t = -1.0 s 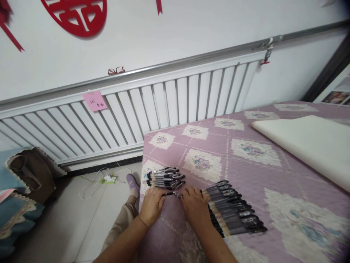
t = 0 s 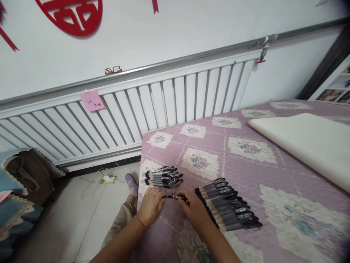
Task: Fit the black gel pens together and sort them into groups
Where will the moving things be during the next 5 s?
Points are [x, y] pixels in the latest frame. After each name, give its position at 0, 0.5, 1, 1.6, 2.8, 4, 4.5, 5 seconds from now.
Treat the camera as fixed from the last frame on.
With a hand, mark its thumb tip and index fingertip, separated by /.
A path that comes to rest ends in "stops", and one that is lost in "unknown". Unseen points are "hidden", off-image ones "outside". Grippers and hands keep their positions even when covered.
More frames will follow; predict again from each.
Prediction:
black gel pen: [166, 197] [168, 197] [167, 197] [167, 199] [205, 190] [213, 185] [213, 185] [201, 179]
clear and black pen cap: [181, 197] [177, 198] [172, 198] [171, 200] hidden hidden hidden hidden
left hand: [164, 199]/[167, 196] [164, 200]/[167, 196] [164, 199]/[167, 197] [164, 199]/[166, 200] [164, 201]/[167, 192] [165, 200]/[168, 196] [165, 200]/[168, 194] [165, 198]/[166, 186]
right hand: [181, 198]/[176, 195] [177, 200]/[171, 196] [176, 200]/[170, 195] [171, 200]/[170, 201] [213, 194]/[211, 191] unknown

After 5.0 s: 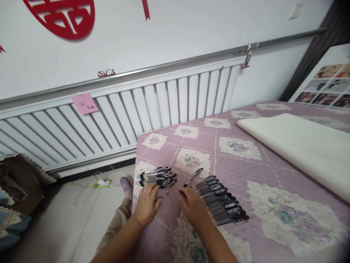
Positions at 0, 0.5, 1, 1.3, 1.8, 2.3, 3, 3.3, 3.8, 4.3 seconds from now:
black gel pen: [193, 178] [196, 173] [201, 173] [203, 173] [204, 173] [205, 174] [206, 174] [207, 174] [199, 178] [199, 178]
right hand: [182, 194]/[177, 192] [181, 185]/[179, 178] [187, 184]/[188, 179] [189, 183]/[191, 178] [191, 181]/[194, 178] [192, 181]/[194, 177] [187, 183]/[192, 180] [188, 183]/[192, 180] [175, 186]/[173, 184] [169, 193]/[166, 193]

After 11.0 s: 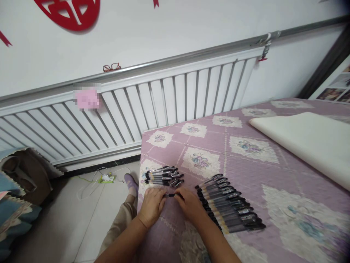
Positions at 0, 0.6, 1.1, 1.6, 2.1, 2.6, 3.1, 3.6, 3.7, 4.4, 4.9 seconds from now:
clear and black pen cap: [178, 184] [178, 184] [178, 184] [178, 184] [180, 187] [181, 190] [183, 193] [181, 197] [179, 198] [177, 197] [175, 200]
left hand: [164, 199]/[168, 192] [165, 198]/[167, 195] [164, 197]/[167, 195] [164, 198]/[167, 194] [161, 193]/[164, 191] [161, 193]/[164, 191] [162, 194]/[166, 189] [164, 198]/[168, 194] [164, 199]/[169, 195] [165, 199]/[168, 196] [164, 200]/[166, 200]
right hand: [176, 196]/[173, 196] [176, 196]/[175, 199] [176, 195]/[175, 197] [176, 196]/[174, 197] [179, 194]/[175, 180] [179, 197]/[177, 192] [184, 195]/[181, 193] [181, 199]/[176, 196] [179, 200]/[175, 197] [178, 198]/[173, 196] [175, 198]/[171, 199]

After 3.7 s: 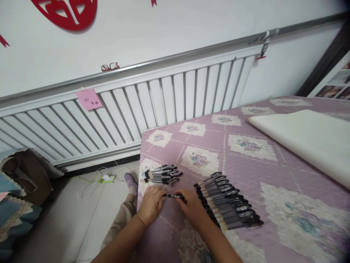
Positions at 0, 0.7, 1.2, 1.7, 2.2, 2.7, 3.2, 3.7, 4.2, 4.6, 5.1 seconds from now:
black gel pen: [166, 195] [167, 196] [167, 197] [171, 196] [179, 195] [195, 191] [207, 181] stops
black gel pen: hidden hidden hidden hidden hidden hidden hidden hidden hidden [165, 187] [156, 192]
left hand: [164, 197]/[168, 193] [165, 197]/[167, 195] [164, 198]/[165, 198] [165, 200]/[166, 192] [165, 199]/[167, 198] [183, 197]/[185, 198] [205, 195]/[205, 199] [184, 198]/[188, 195] [163, 189]/[166, 183] [164, 190]/[166, 186] [164, 191]/[166, 189]
right hand: [179, 198]/[174, 195] [177, 196]/[172, 194] [174, 197]/[170, 197] [178, 195]/[175, 194] [208, 190]/[205, 187] [260, 192]/[253, 193] [263, 191]/[255, 191] [255, 189]/[248, 190] [221, 190]/[215, 187] [188, 195]/[183, 193] [174, 197]/[173, 194]

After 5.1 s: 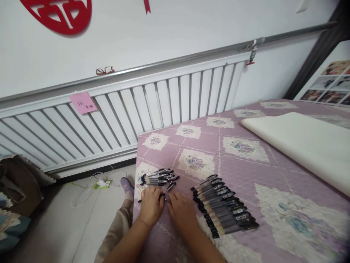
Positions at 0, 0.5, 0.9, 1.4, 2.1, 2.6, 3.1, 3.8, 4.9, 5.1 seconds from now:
black gel pen: [153, 197] [151, 196] [151, 197] [152, 205] [155, 209] [157, 209] [158, 211] stops
silver pen tip: hidden hidden hidden hidden [178, 204] [172, 208] [170, 211] [172, 209] hidden hidden
left hand: [161, 196]/[163, 194] [158, 195]/[162, 190] [160, 196]/[163, 193] [160, 205]/[165, 201] [164, 210]/[169, 206] [166, 210]/[170, 207] [164, 213]/[169, 203] [161, 212]/[167, 206] [162, 213]/[169, 209] [163, 213]/[169, 207]
right hand: [170, 202]/[169, 198] [170, 202]/[167, 204] [176, 203]/[173, 206] [179, 204]/[175, 205] [178, 206]/[175, 204] [176, 210]/[171, 208] [174, 213]/[167, 209] [174, 212]/[170, 211] [170, 208]/[169, 213] [171, 212]/[168, 210]

